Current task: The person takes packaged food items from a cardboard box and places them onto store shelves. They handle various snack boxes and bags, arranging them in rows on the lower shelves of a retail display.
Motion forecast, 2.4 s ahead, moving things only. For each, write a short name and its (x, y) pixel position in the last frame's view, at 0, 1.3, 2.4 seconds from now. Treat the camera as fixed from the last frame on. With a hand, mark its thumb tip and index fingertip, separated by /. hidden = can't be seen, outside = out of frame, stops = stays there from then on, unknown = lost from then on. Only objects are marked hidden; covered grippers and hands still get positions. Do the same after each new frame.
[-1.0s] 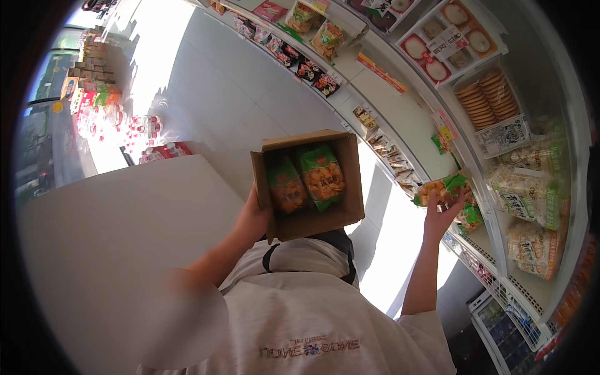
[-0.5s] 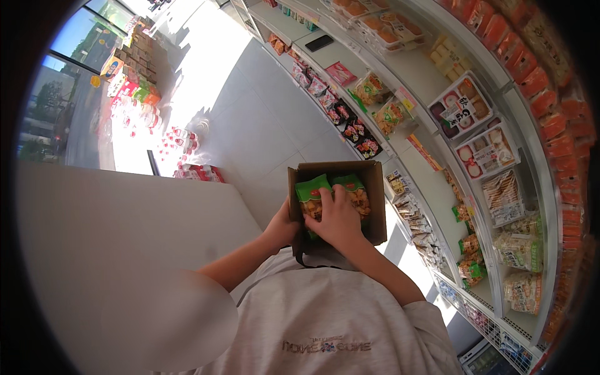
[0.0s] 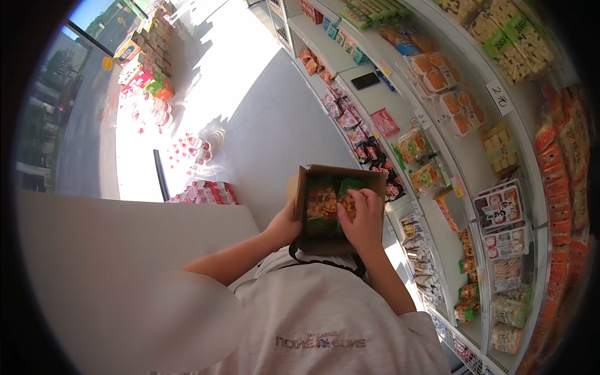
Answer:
open cardboard box: (338, 211) (265, 27) (293, 9)
green and orange snack bag: (321, 204) (254, 25) (294, 6)
green and orange snack bag: (350, 202) (276, 24) (299, 10)
left hand: (302, 221)/(306, 191) (239, 35)/(244, 21) outside
right hand: (342, 208)/(355, 190) (286, 27)/(286, 28) (290, 15)/(291, 17)

